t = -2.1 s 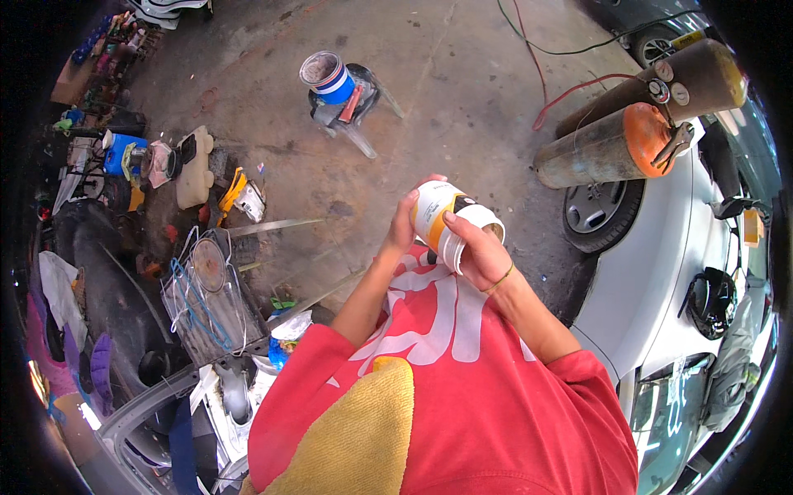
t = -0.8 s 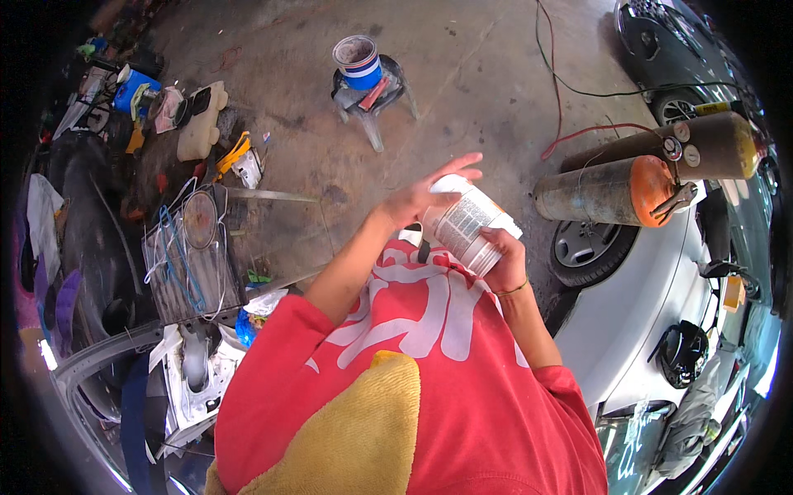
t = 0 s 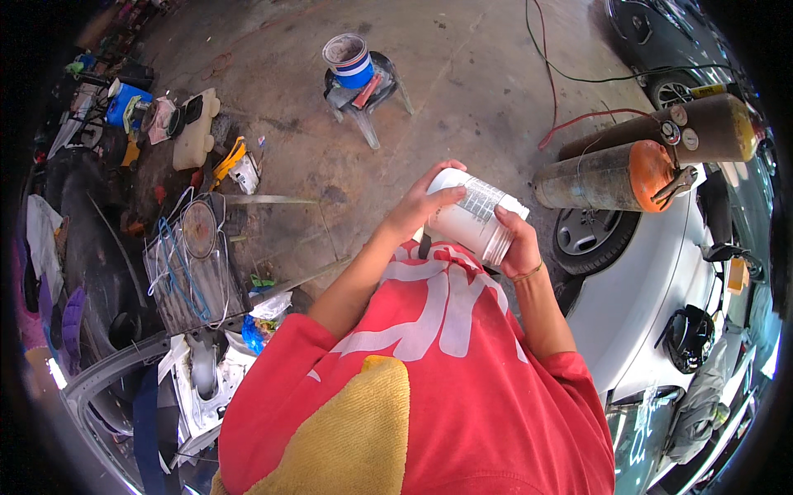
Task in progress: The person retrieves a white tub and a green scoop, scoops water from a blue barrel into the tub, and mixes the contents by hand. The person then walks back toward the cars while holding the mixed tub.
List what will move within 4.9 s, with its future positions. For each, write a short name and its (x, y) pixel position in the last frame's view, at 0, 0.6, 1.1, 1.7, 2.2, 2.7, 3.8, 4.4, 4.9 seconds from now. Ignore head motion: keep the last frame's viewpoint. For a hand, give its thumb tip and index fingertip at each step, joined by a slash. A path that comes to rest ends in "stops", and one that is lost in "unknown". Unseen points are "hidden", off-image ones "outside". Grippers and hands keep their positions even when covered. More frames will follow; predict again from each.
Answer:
white plastic tub with orange and black label: (475, 215) (473, 217) (466, 231) (475, 217) (487, 211) (498, 209) (490, 209) (484, 230) (477, 231)
left hand: (459, 191)/(463, 170) (461, 180)/(466, 169) (462, 183)/(468, 187) (458, 174)/(465, 180) (471, 171)/(476, 167) (481, 177)/(488, 160) (468, 185)/(477, 183) (471, 191)/(478, 204) (472, 182)/(479, 198)
right hand: (497, 212)/(471, 197) (491, 213)/(469, 204) (476, 227)/(460, 226) (477, 225)/(461, 212) (505, 202)/(485, 194) (527, 190)/(500, 184) (496, 203)/(482, 198) (492, 213)/(476, 210) (499, 205)/(472, 208)

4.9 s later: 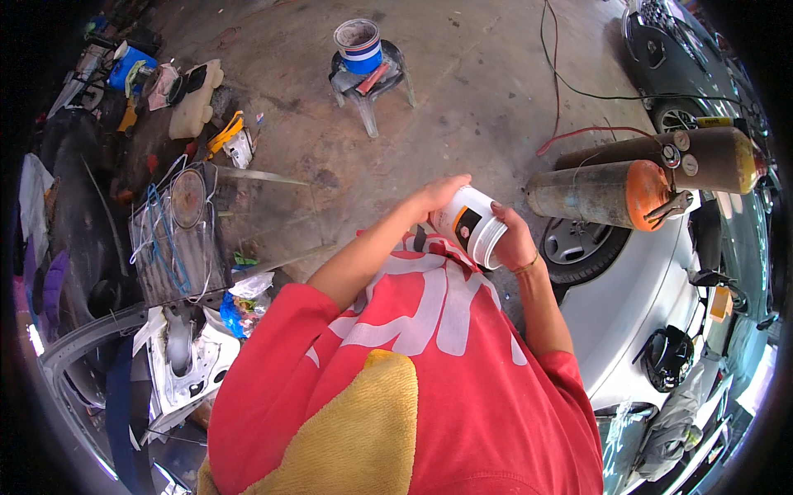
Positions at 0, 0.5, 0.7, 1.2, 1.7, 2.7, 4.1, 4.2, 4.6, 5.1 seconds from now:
white plastic tub with orange and black label: (470, 225) (473, 211) (460, 203) (463, 189) (465, 197) (457, 197) (444, 188) (452, 194) (454, 196) (444, 189)
left hand: (469, 177)/(474, 193) (456, 173)/(466, 194) (434, 169)/(452, 186) (445, 170)/(437, 153) (449, 176)/(440, 155) (441, 176)/(432, 160) (412, 170)/(417, 159) (418, 172)/(424, 160) (431, 178)/(432, 162) (411, 170)/(416, 155)
right hand: (495, 201)/(467, 201) (514, 183)/(474, 195) (532, 187)/(497, 195) (531, 187)/(473, 196) (552, 201)/(479, 206) (562, 220)/(495, 212) (571, 214)/(529, 189) (559, 218)/(537, 186) (544, 218)/(530, 174) (570, 218)/(510, 186)

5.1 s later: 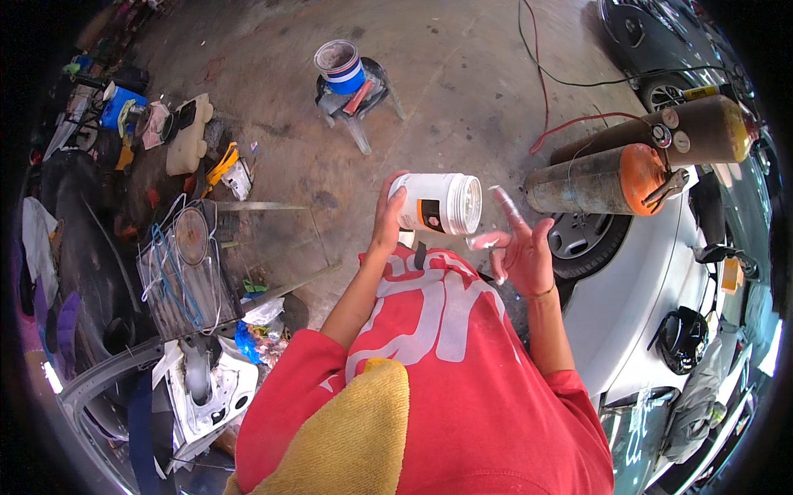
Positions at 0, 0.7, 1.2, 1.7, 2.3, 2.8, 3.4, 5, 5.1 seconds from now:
white plastic tub with orange and black label: (435, 204) (439, 199) (455, 216) (420, 204) (427, 199) (435, 207) (421, 193) (439, 99) (443, 95)
left hand: (400, 190)/(404, 173) (409, 188)/(408, 168) (429, 199)/(432, 177) (379, 185)/(409, 178) (383, 179)/(411, 163) (390, 187)/(408, 169) (380, 183)/(393, 170) (402, 79)/(426, 77) (405, 76)/(428, 74)
right hand: (559, 220)/(499, 194) (553, 218)/(489, 207) (525, 216)/(480, 239) (590, 226)/(504, 187) (477, 273)/(470, 196) (553, 202)/(500, 181) (523, 199)/(480, 171) (471, 87)/(465, 62) (476, 82)/(468, 57)

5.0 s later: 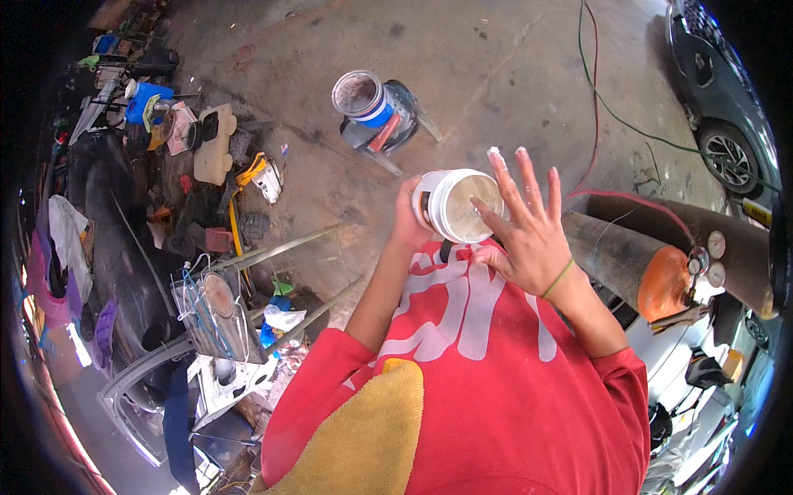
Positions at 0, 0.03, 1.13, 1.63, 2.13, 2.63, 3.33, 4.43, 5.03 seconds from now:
white plastic tub with orange and black label: (456, 205) (461, 202) (533, 32) (544, 12) (566, 13) (561, 18) (578, 24) (578, 28) (577, 31)
left hand: (417, 177)/(446, 171) (420, 172)/(449, 167) (502, 13)/(503, 14) outside outside outside outside/(555, 2) (542, 1)/(554, 8) (541, 4)/(553, 10)
right hand: (473, 260)/(481, 205) (480, 255)/(487, 199) (574, 26)/(568, 24) outside (612, 18)/(592, 10) (605, 21)/outside (611, 41)/(595, 29) stops

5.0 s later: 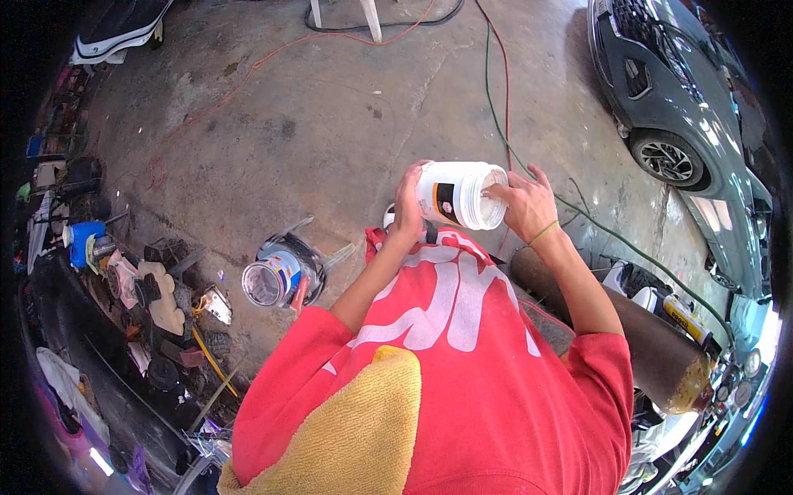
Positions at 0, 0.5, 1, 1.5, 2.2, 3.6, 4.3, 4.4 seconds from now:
white plastic tub with orange and black label: (460, 194) (450, 188) (449, 185) (449, 187) (450, 189) (447, 196) (427, 178) (427, 178)
left hand: (411, 169)/(430, 163) (395, 161)/(422, 148) (398, 158)/(430, 153) (404, 162)/(428, 158) (401, 166)/(428, 160) (397, 175)/(428, 165) (379, 173)/(403, 158) (378, 172)/(407, 157)
right hand: (503, 201)/(484, 186) (495, 202)/(480, 183) (496, 192)/(480, 181) (496, 201)/(481, 180) (482, 227)/(477, 205) (472, 250)/(463, 212) (505, 211)/(472, 195) (503, 212)/(474, 192)

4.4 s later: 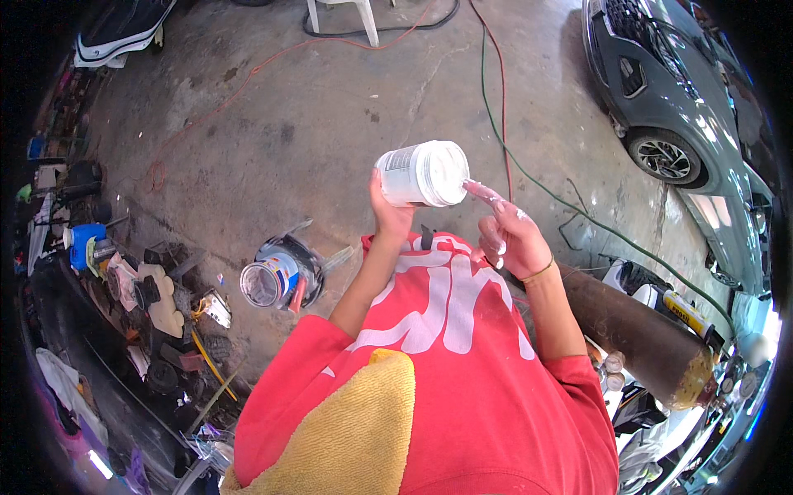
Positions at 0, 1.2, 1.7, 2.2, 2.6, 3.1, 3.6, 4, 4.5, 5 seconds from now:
white plastic tub with orange and black label: (421, 174) (416, 183) (413, 181) (411, 186) (409, 193) (422, 196) (434, 196) (446, 202) (456, 188) (451, 205)
left hand: (373, 170)/(402, 155) (367, 181)/(388, 163) (378, 177)/(370, 165) (358, 180)/(383, 162) (361, 183)/(395, 164) (374, 179)/(407, 170) (391, 180)/(428, 187) (409, 185)/(450, 204) (409, 171)/(449, 185) (413, 189)/(450, 207)
right hand: (495, 203)/(467, 186) (457, 195)/(444, 206) (494, 172)/(451, 186) (484, 175)/(435, 193) (441, 195)/(418, 186) (442, 220)/(423, 213) (460, 223)/(450, 209) (479, 209)/(471, 206) (474, 226)/(464, 201) (486, 224)/(474, 210)

